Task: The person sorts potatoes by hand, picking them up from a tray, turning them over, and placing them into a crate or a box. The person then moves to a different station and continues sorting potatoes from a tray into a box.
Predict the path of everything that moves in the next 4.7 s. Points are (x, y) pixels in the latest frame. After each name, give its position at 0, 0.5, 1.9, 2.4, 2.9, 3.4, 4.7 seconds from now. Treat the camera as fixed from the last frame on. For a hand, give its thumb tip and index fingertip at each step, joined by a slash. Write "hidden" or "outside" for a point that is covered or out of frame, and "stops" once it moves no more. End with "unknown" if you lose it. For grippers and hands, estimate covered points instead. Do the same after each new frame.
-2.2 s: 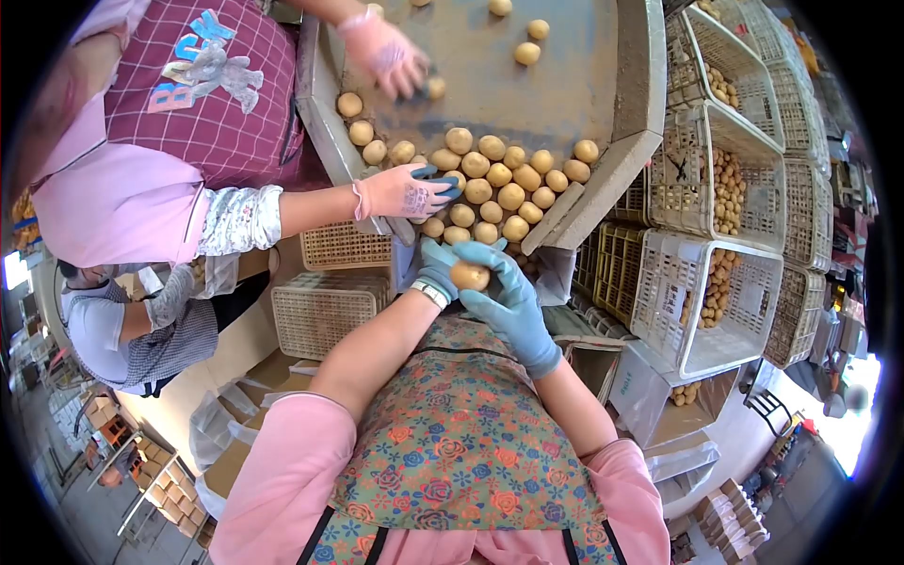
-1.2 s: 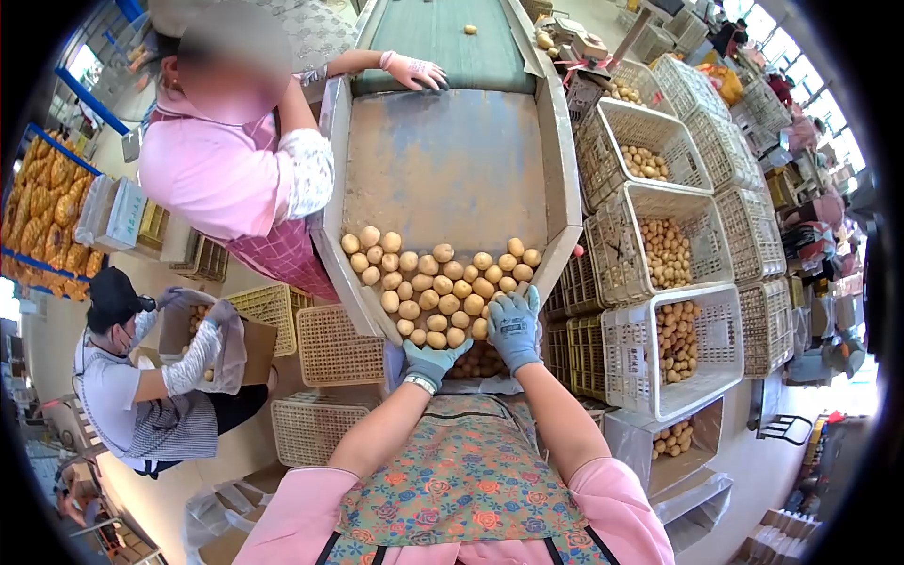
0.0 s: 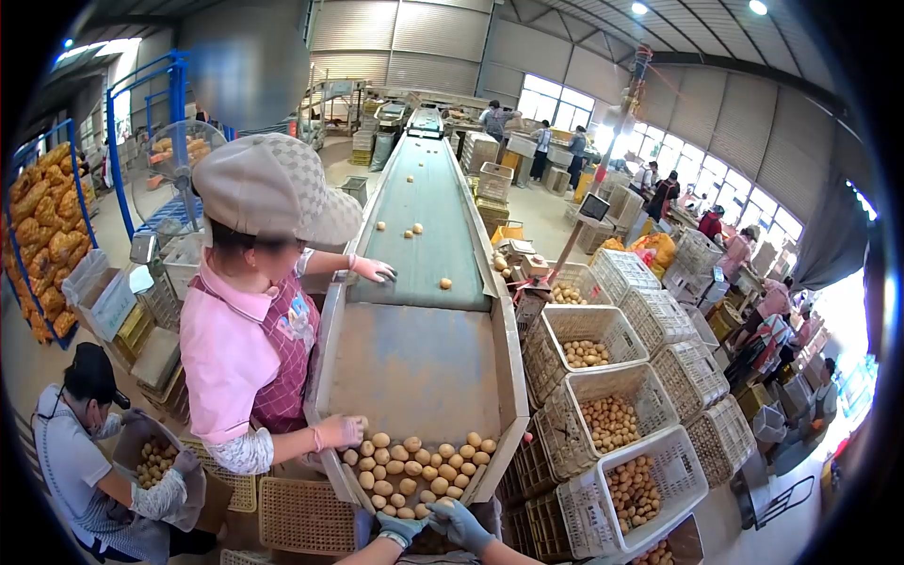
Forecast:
tan oval potato: (442, 507) (439, 529) (510, 513) hidden hidden hidden hidden
right hand: (434, 501)/(429, 501) (441, 513)/(431, 511) (530, 505)/(502, 502) (609, 534)/(606, 529) (379, 500)/(365, 479) (471, 455)/(470, 445) (445, 470)/(443, 459)

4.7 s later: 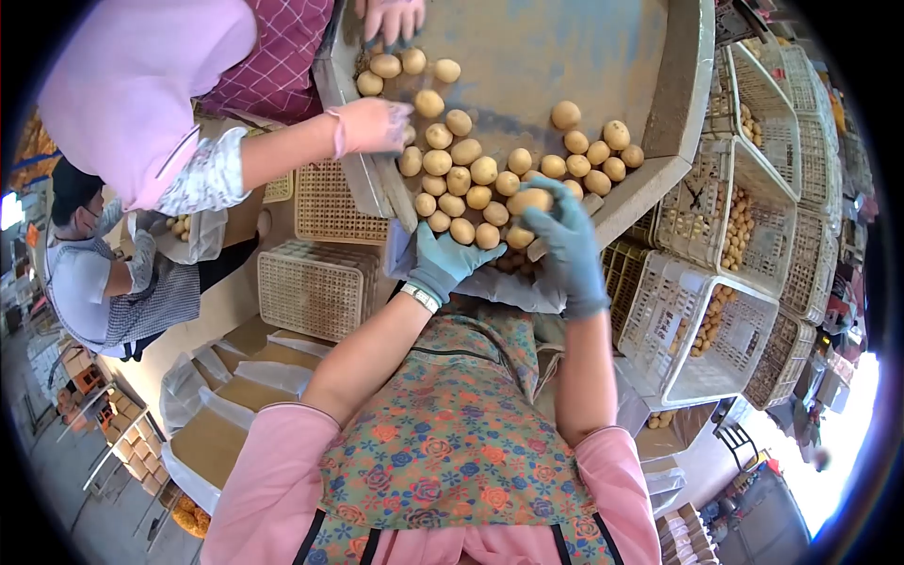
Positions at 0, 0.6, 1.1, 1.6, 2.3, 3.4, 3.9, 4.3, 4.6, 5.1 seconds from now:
tan potato: hidden hidden hidden (485, 203) (500, 236) (494, 305) (505, 314) (502, 323) (512, 314) hidden
left hand: (425, 204)/(468, 191) (429, 206)/(468, 194) (419, 215)/(460, 198) (427, 208)/(468, 199) (434, 207)/(477, 194) (433, 207)/(475, 202) (434, 205)/(479, 205) (438, 206)/(490, 211) (440, 205)/(480, 208) (439, 206)/(470, 190)
right hand: (550, 202)/(552, 175) (567, 214)/(569, 200) (449, 202)/(453, 166) (484, 189)/(485, 169) (503, 212)/(496, 198) (510, 278)/(482, 275) (527, 288)/(503, 280) (533, 308)/(500, 281) (552, 301)/(503, 283) (566, 370)/(573, 365)

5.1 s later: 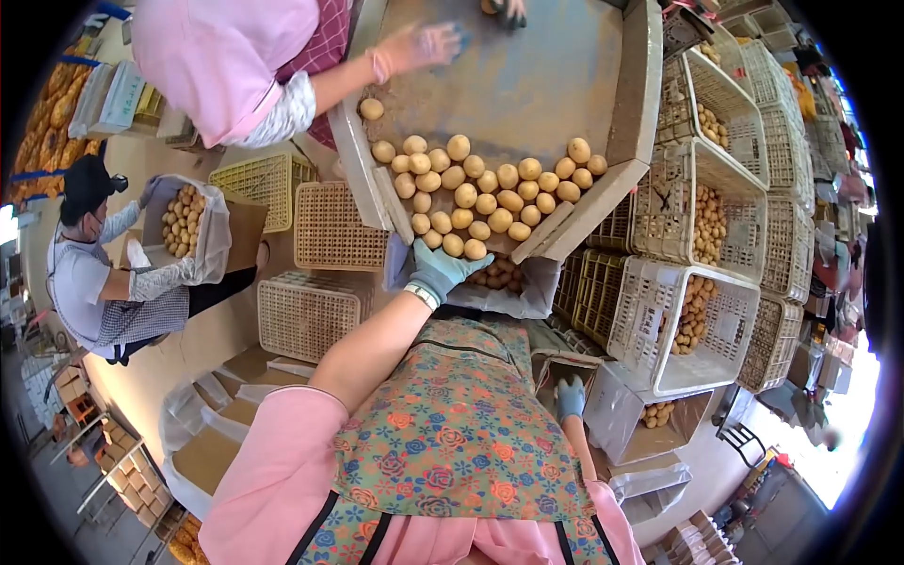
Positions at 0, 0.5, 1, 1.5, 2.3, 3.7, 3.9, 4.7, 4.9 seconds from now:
round yellow potato: hidden hidden hidden hidden hidden (474, 235) (613, 263) hidden hidden
left hand: (432, 217)/(458, 206) (424, 233)/(454, 222) (417, 226)/(452, 214) (425, 228)/(453, 220) (419, 227)/(457, 220) (417, 226)/(456, 224) (430, 220)/(464, 215) (441, 241)/(445, 224) (465, 233)/(441, 219)
right hand: (559, 374)/(565, 370) (431, 218)/(419, 195) (529, 175)/(529, 152) (535, 221)/(535, 206) (442, 200)/(454, 170) (502, 226)/(467, 225) (636, 271)/(628, 256) (426, 241)/(422, 213) (431, 260)/(418, 234)

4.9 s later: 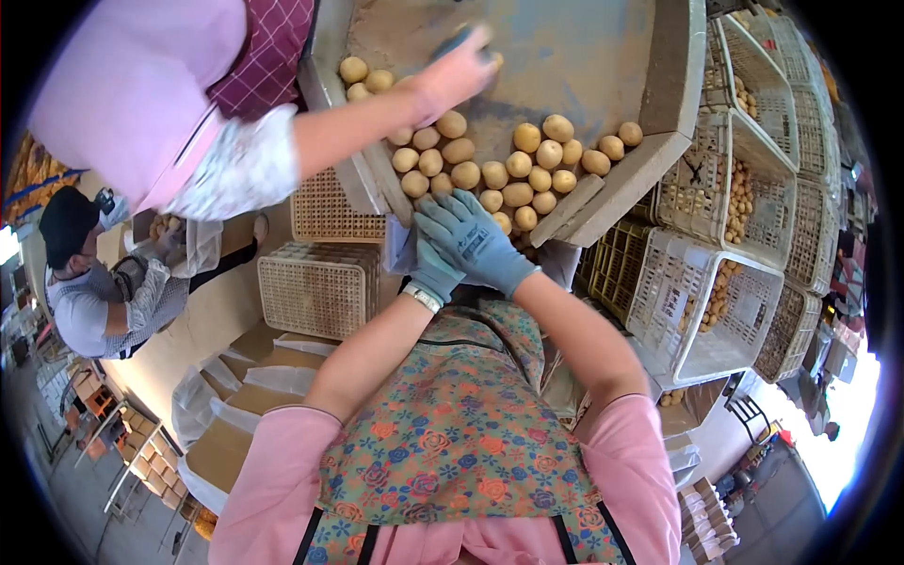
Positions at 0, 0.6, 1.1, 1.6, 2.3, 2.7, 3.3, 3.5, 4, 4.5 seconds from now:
round yellow potato: hidden hidden hidden hidden hidden (493, 187) (482, 175) (487, 210) (501, 252) (566, 330)
left hand: (475, 207)/(447, 192) (427, 204)/(470, 191) (435, 206)/(470, 191) (431, 210)/(451, 199) (427, 204)/(464, 196) (428, 203)/(469, 188) (429, 210)/(468, 198) (429, 211)/(473, 197) (440, 208)/(472, 198) (436, 203)/(473, 190)
right hand: (437, 244)/(420, 216) (522, 182)/(498, 148) (558, 216)/(559, 196) (560, 212)/(561, 194) (481, 142)/(474, 116) (520, 195)/(528, 172) (475, 193)/(490, 158) (489, 229)/(492, 186) (503, 286)/(510, 199) (575, 306)/(567, 311)

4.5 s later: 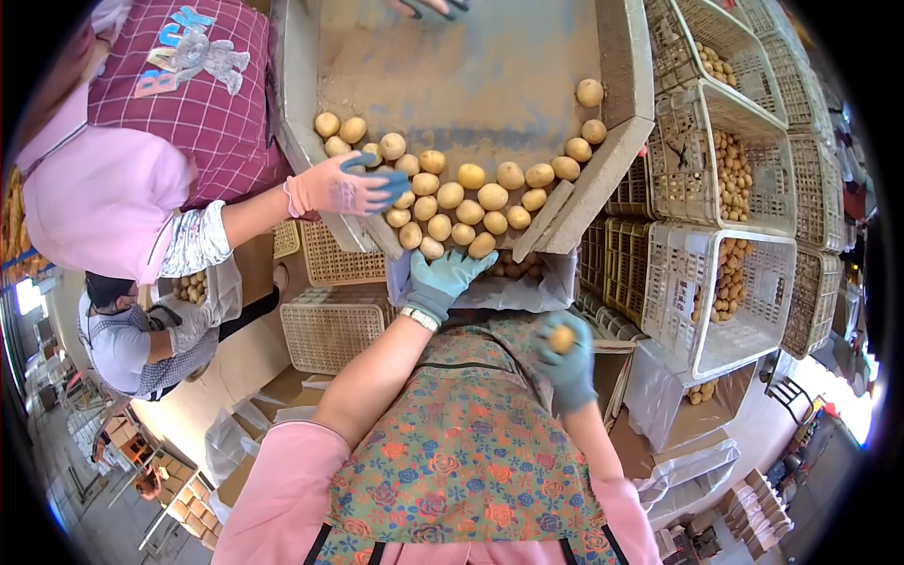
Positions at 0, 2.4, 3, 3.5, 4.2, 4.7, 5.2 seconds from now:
left hand: (421, 235)/(456, 218) (399, 177)/(421, 188) (450, 158)/(465, 155) (535, 97)/(540, 99) (522, 146)/(527, 148) (559, 115)/(563, 118) (609, 61)/(611, 65)
right hand: (567, 314)/(559, 320) (519, 282)/(519, 267) (691, 405)/(688, 399) (699, 377)/(709, 376) (650, 405)/(645, 402) (663, 379)/(667, 375) (665, 386)/(672, 377)

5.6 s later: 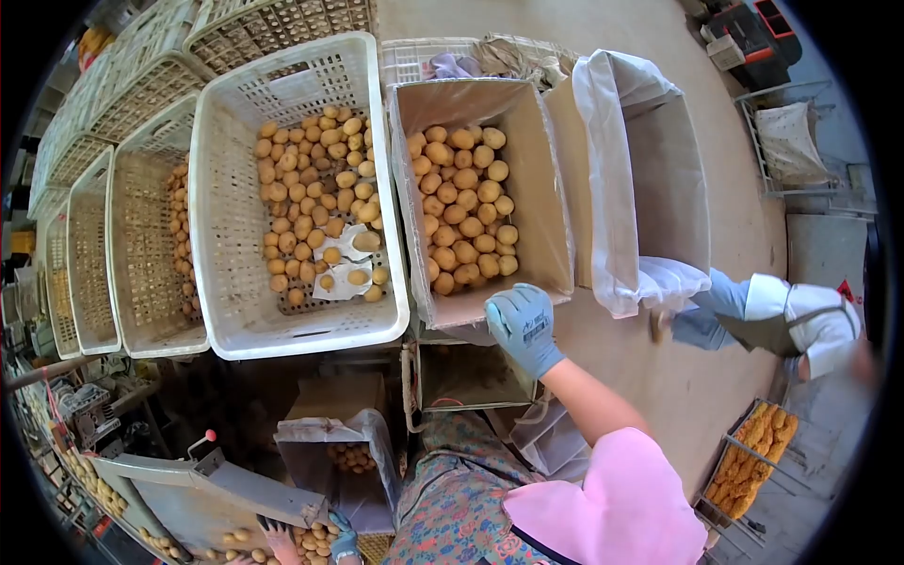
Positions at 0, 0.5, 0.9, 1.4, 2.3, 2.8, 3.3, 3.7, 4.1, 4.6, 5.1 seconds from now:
round pale potato: hidden hidden hidden hidden (458, 333) (317, 416) hidden hidden hidden hidden hidden
left hand: (250, 527)/(252, 509) (323, 526)/(329, 511) (323, 518)/(327, 507) (321, 518)/(325, 507) (320, 520)/(324, 508) (320, 522)/(316, 502) (317, 555)/(304, 531) (329, 545)/(315, 521) (332, 540)/(318, 520) (333, 538)/(318, 517) (333, 536)/(322, 512)
right hand: (488, 307)/(495, 307) (490, 308)/(493, 306) (485, 298)/(493, 301) (436, 256)/(423, 251) (487, 304)/(432, 318) (294, 396)/(290, 406) (226, 511)/(212, 506) (286, 520)/(277, 522) (283, 517)/(275, 518) (311, 531)/(289, 530) outside/(299, 550)

